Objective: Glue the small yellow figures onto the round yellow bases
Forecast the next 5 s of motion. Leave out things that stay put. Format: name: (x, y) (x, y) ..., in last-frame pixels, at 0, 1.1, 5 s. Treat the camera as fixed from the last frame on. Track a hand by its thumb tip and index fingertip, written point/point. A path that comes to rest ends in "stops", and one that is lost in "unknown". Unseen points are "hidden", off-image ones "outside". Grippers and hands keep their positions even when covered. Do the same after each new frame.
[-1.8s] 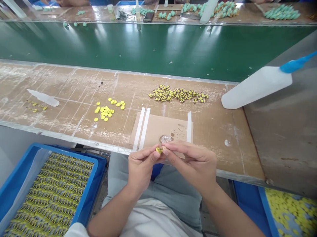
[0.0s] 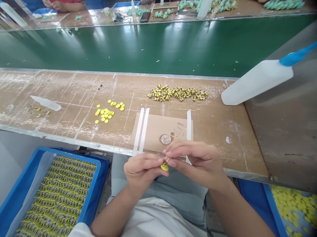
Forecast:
round yellow base: (164, 167) (162, 156) hidden
small yellow and black figure: (166, 162) (164, 153) hidden
left hand: (168, 172)/(164, 162) (163, 159)/(154, 149) (96, 108)/(94, 100)
right hand: (170, 162)/(168, 159) (166, 151)/(167, 147) (87, 227)/(95, 215)

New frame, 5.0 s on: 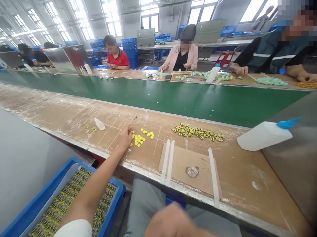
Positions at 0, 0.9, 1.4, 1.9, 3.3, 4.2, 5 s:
small yellow and black figure: hidden hidden hidden (208, 146) (201, 153) (195, 167) (197, 166)
left hand: (132, 133)/(132, 126) (166, 173)/(168, 163) unknown
right hand: (159, 222)/(156, 219) (200, 138)/(200, 137) (204, 139)/(201, 139) (209, 147)/(205, 145) (202, 153)/(200, 151) (198, 168)/(196, 167) (199, 167)/(198, 165)

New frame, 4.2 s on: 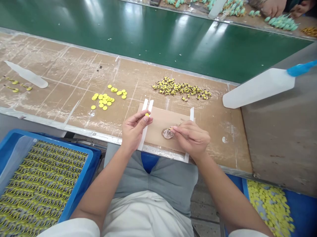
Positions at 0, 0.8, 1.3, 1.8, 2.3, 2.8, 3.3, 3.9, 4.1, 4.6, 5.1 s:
round yellow base: (147, 115) (147, 115) (147, 115) (158, 133) (167, 143) (166, 144) (166, 144) (165, 145) (165, 145) (167, 146) (171, 160)
small yellow and black figure: (170, 130) (173, 129) (171, 129) (186, 131) (179, 142) (172, 144) (172, 144) (170, 145) (170, 145) (171, 144) (175, 156)
left hand: (148, 117)/(147, 111) (148, 117)/(148, 111) (148, 117)/(147, 111) (157, 136)/(156, 128) (165, 144)/(167, 137) (165, 144)/(168, 137) (165, 144)/(167, 138) (166, 146)/(165, 139) (165, 145)/(166, 139) (168, 148)/(167, 141) (175, 163)/(168, 155)
right hand: (174, 130)/(172, 130) (176, 129)/(174, 127) (174, 130)/(172, 127) (191, 130)/(193, 126) (183, 144)/(186, 138) (178, 145)/(180, 141) (177, 145)/(179, 141) (176, 146)/(179, 145) (176, 147)/(178, 145) (176, 146)/(177, 142) (178, 157)/(179, 153)

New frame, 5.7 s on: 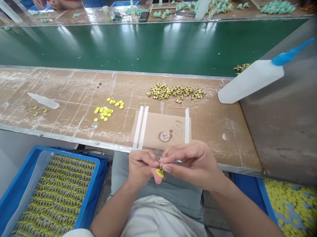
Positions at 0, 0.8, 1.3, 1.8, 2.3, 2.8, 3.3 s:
round yellow base: (160, 173) (164, 167) (157, 172) (156, 155) (156, 152) stops
small yellow and black figure: (161, 168) (165, 163) (157, 167) (159, 152) stops
left hand: (161, 177)/(155, 167) (169, 174)/(159, 162) (157, 173)/(152, 169) (155, 157)/(149, 153) (154, 157)/(152, 153) stops
right hand: (165, 169)/(163, 164) (167, 162)/(164, 155) (160, 167)/(158, 164) (161, 156)/(161, 147) (161, 151)/(163, 146) stops

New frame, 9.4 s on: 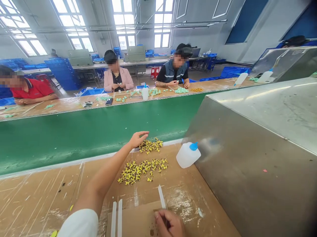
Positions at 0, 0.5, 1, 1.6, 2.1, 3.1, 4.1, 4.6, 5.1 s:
batch of yellow and black figures: (150, 145) (145, 146) (143, 149) (145, 153) (142, 155) (145, 164) hidden hidden hidden
left hand: (147, 135)/(149, 133) (141, 143)/(143, 136) (141, 144)/(143, 138) (134, 142)/(134, 137) (138, 146)/(141, 142) (142, 157)/(144, 151) unknown
right hand: (158, 211)/(157, 222) (147, 143)/(150, 137) (148, 161)/(148, 156) (150, 145)/(153, 139) (147, 156)/(144, 151) (146, 154)/(145, 148) (119, 189)/(121, 183) (120, 185)/(123, 182) (125, 173)/(128, 174)

